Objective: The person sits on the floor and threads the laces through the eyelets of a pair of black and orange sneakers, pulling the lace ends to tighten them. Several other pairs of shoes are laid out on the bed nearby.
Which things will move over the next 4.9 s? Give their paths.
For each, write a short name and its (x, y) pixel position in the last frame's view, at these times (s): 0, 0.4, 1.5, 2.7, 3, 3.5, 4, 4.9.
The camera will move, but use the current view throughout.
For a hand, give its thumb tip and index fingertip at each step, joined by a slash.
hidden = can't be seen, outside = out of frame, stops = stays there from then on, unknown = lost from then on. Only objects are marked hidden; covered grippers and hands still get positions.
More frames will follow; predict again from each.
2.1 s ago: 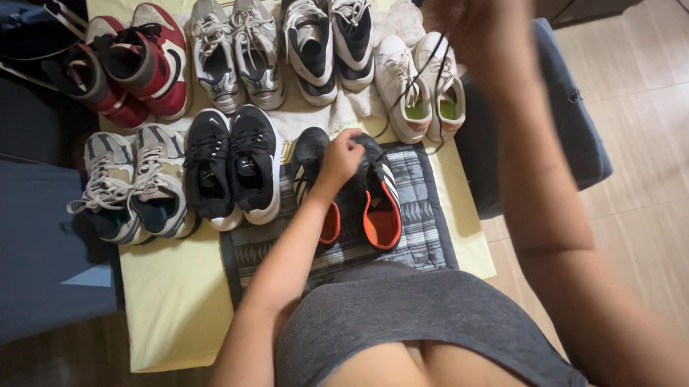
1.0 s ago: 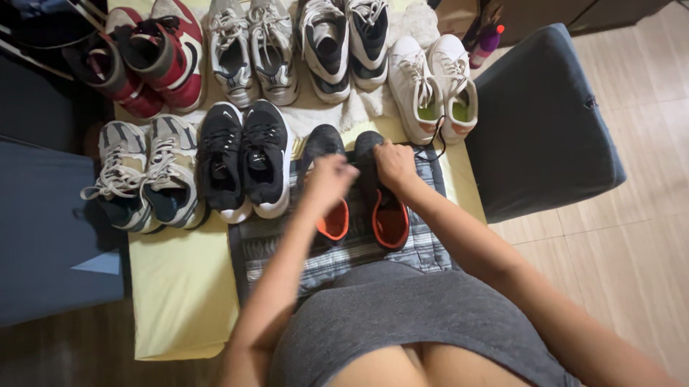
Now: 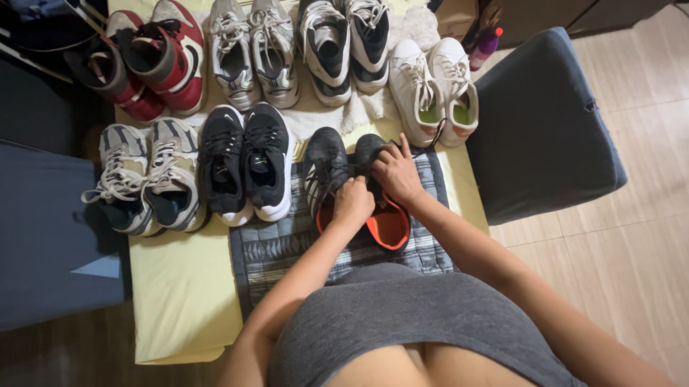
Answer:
black shoelace: (390, 163) (376, 169) (386, 172) (403, 156) (412, 155) (416, 161) (418, 159) (418, 174)
left hand: (364, 190)/(362, 184) (365, 179)/(364, 178) (373, 173)/(371, 166) (330, 154)/(332, 145) (358, 165)/(362, 156) (373, 164)/(367, 159) stops
right hand: (374, 173)/(377, 169) (375, 174)/(376, 170) (387, 184)/(394, 165) (558, 120)/(555, 122) (549, 131)/(549, 133) (372, 164)/(373, 159) (375, 164)/(377, 159) (465, 185)/(459, 177)

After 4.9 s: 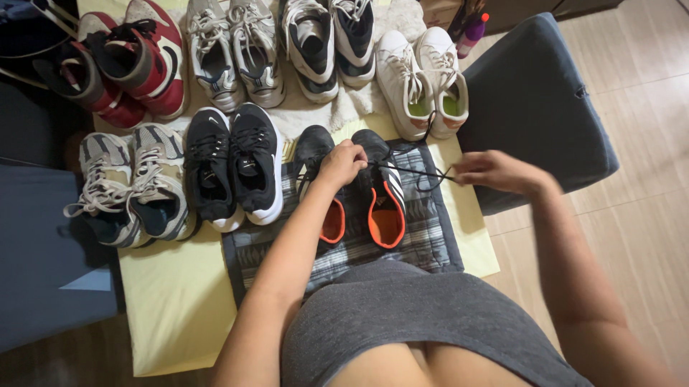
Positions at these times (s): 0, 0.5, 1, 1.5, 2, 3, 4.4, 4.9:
black shoelace: (411, 171) (447, 152) (404, 161) (382, 178) (378, 177) (382, 168) (387, 163) (389, 163)
left hand: (364, 164)/(362, 161) (365, 162)/(362, 159) (404, 168)/(403, 151) (354, 177)/(351, 174) (353, 187)/(350, 175) (362, 165)/(358, 160) (380, 161)/(377, 162) (383, 163)/(380, 166)
right hand: (459, 180)/(453, 172) (597, 135)/(586, 140) (397, 171)/(394, 169) (402, 179)/(402, 183) (401, 179)/(402, 183) (391, 170)/(400, 165) (393, 166)/(396, 165) (395, 166)/(390, 163)

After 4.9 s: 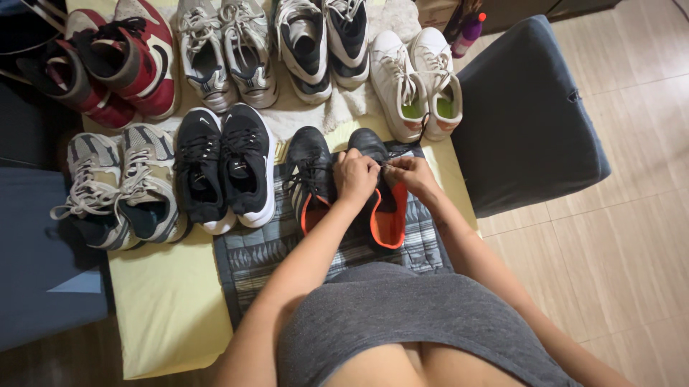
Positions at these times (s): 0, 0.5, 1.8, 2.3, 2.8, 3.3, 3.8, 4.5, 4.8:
black and orange sneaker: (381, 189) (381, 190) (369, 191) stops
black shoelace: (383, 166) (384, 167) (449, 152) (399, 158) (395, 164) (389, 163) (385, 164) (391, 162) (393, 161)
left hand: (377, 166)/(374, 169) (379, 166)/(377, 170) (366, 208)/(374, 193) (365, 208)/(373, 198) (363, 211)/(371, 200) (366, 207)/(371, 198) (364, 208)/(368, 203) (365, 208)/(370, 193) (363, 207)/(367, 193)
right hand: (389, 169)/(385, 166) (390, 169)/(386, 165) (614, 137)/(613, 138) (420, 158)/(419, 145) (367, 171)/(373, 165) (387, 169)/(392, 166) (381, 171)/(381, 163) (392, 167)/(395, 166) (402, 162)/(404, 162)

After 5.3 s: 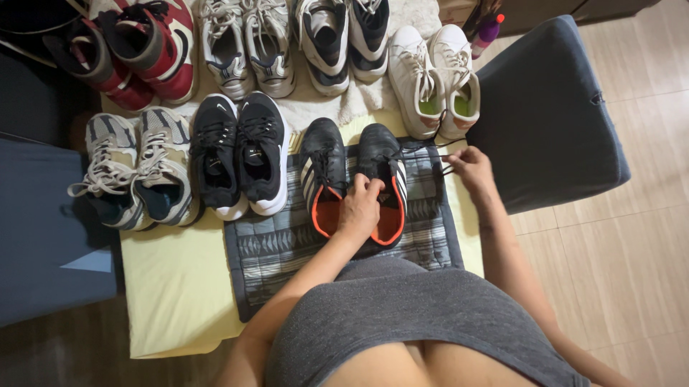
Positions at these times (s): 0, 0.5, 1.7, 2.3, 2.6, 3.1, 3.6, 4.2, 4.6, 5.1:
black shoelace: (422, 159) (423, 164) (411, 161) (404, 160) (400, 159) (400, 160) (407, 165) (427, 165) (472, 160) (452, 175)
left hand: (375, 200)/(381, 185) (373, 197)/(379, 185) (367, 189)/(365, 173) stops
right hand: (448, 157)/(451, 157) (446, 170)/(451, 167) (379, 171)/(368, 160) (393, 168)/(403, 162) (389, 161)/(397, 156) (400, 165)/(400, 160) (417, 170)/(420, 167) (464, 166)/(454, 172) (610, 164)/(587, 172) (636, 162)/(604, 160)

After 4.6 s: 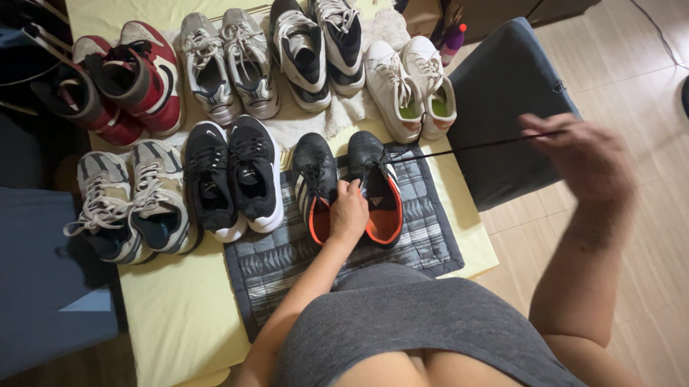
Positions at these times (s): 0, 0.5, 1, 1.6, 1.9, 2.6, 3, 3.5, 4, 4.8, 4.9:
black shoelace: (452, 151) (435, 167) (401, 183) (393, 181) (392, 178) (388, 179) (381, 177) (368, 170) stops
left hand: (361, 193)/(357, 179) (361, 193)/(356, 178) (366, 195)/(359, 177) (377, 178)/(383, 169) (374, 177)/(376, 174) (385, 183)/(381, 180) (372, 179)/(365, 173) (356, 174)/(355, 175) stops
right hand: (578, 138)/(559, 149) (600, 134)/(572, 135) (422, 170)/(416, 167) (406, 188)/(399, 185) (409, 185)/(402, 177) (391, 186)/(388, 180) (392, 184)/(392, 182) (372, 178)/(371, 174) (367, 170)/(371, 170) stops

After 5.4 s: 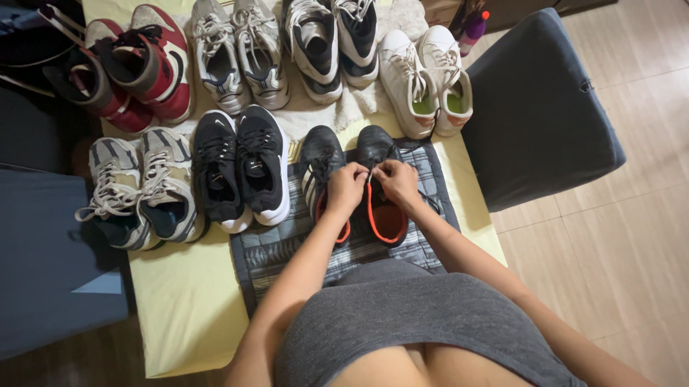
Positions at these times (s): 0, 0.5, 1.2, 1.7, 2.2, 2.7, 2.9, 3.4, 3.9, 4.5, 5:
black shoelace: (375, 170) (376, 166) (311, 175) (356, 173) (366, 169) (356, 169) (355, 170) (368, 169) stops
left hand: (365, 172)/(364, 170) (346, 162)/(344, 163) (191, 185)/(193, 183) (360, 176)/(361, 164) (367, 171)/(367, 171) (330, 168)/(328, 172) (328, 174)/(324, 177) (373, 171)/(374, 164) (370, 172)/(373, 171) (376, 170)/(371, 169) (369, 174)/(366, 173)
right hand: (374, 170)/(378, 170) (398, 188)/(412, 161) (398, 188)/(414, 163) (394, 190)/(409, 157) (397, 187)/(392, 161) (400, 184)/(389, 169) (400, 185)/(386, 171) (402, 189)/(385, 179) stops

